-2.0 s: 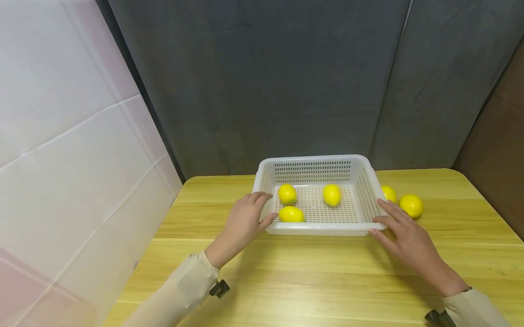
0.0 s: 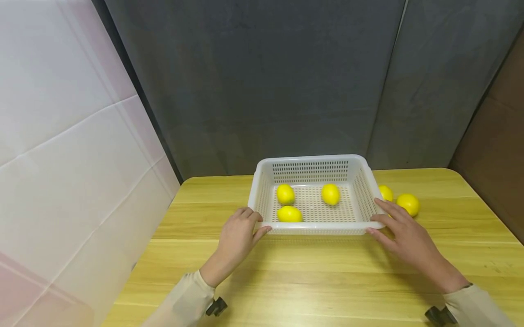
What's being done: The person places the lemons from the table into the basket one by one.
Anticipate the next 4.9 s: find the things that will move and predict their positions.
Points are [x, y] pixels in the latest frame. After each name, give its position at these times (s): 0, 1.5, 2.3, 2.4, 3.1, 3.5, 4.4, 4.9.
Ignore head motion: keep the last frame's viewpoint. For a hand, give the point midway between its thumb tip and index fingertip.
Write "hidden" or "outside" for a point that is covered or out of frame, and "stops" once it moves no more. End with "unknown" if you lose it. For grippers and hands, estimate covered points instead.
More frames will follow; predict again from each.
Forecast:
right hand: [356, 226] [377, 211] [375, 219] [375, 220] [375, 219] [378, 216] [379, 212] [368, 217]

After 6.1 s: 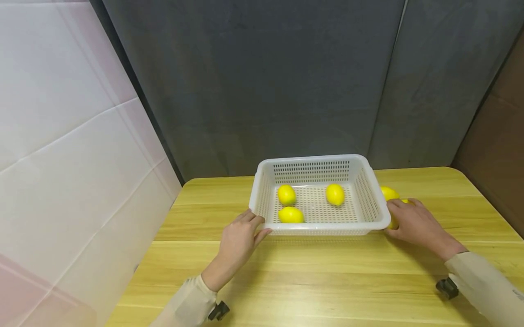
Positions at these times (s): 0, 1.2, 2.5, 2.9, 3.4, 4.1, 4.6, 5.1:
yellow lemon: [393, 220] [395, 209] [373, 186] [364, 187] [355, 188] [347, 190] [312, 220] [312, 220]
right hand: [368, 219] [377, 207] [356, 186] [345, 187] [336, 189] [329, 191] stops

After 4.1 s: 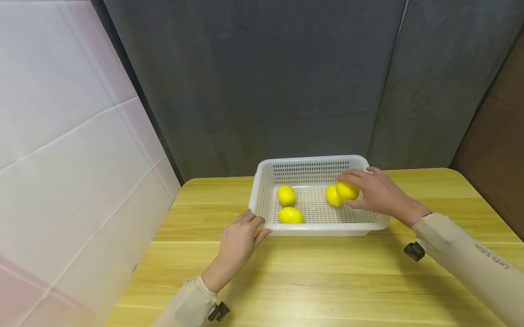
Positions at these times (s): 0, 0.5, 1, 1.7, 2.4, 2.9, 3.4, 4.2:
yellow lemon: [347, 190] [312, 220] stops
right hand: [329, 191] [326, 192] [327, 192] [332, 190] [350, 182] [364, 178] [375, 181] [379, 204]

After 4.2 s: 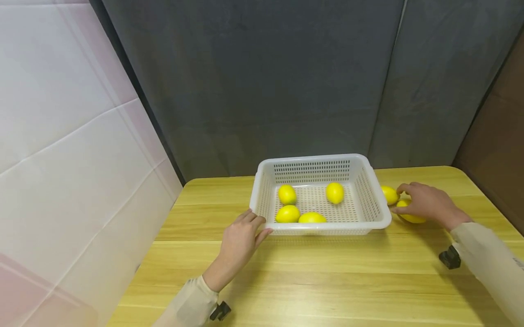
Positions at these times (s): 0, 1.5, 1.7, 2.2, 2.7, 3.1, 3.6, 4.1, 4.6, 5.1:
yellow lemon: [411, 212] [411, 208] [412, 203] [409, 190] [399, 179] [387, 177] [370, 181] [359, 186] [354, 190] [343, 212]
right hand: [380, 203] [387, 205] [389, 200] [388, 189] [378, 180] [366, 178] [350, 181] [339, 187] [335, 191] [335, 191]

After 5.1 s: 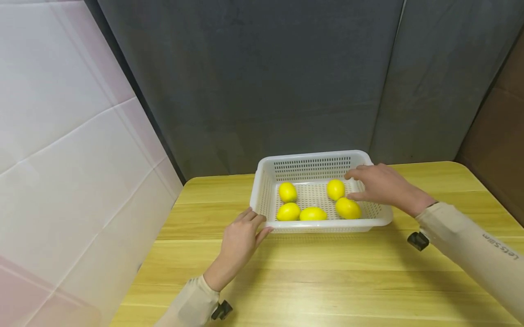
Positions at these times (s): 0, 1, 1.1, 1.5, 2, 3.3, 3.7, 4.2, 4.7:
right hand: [336, 189] [338, 188] [338, 188] [340, 187] [347, 179] [369, 181] [363, 188] stops

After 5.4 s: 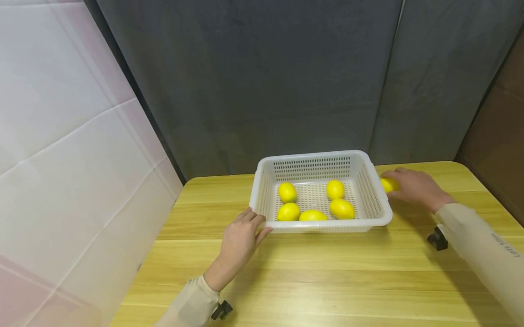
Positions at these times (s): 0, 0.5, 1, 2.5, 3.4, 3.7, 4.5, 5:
yellow lemon: [390, 185] [395, 180] [397, 179] [386, 167] [365, 174] [360, 179] [357, 185] [345, 191]
right hand: [370, 186] [378, 180] [380, 179] [368, 168] [347, 176] [343, 181] [340, 186] [342, 186]

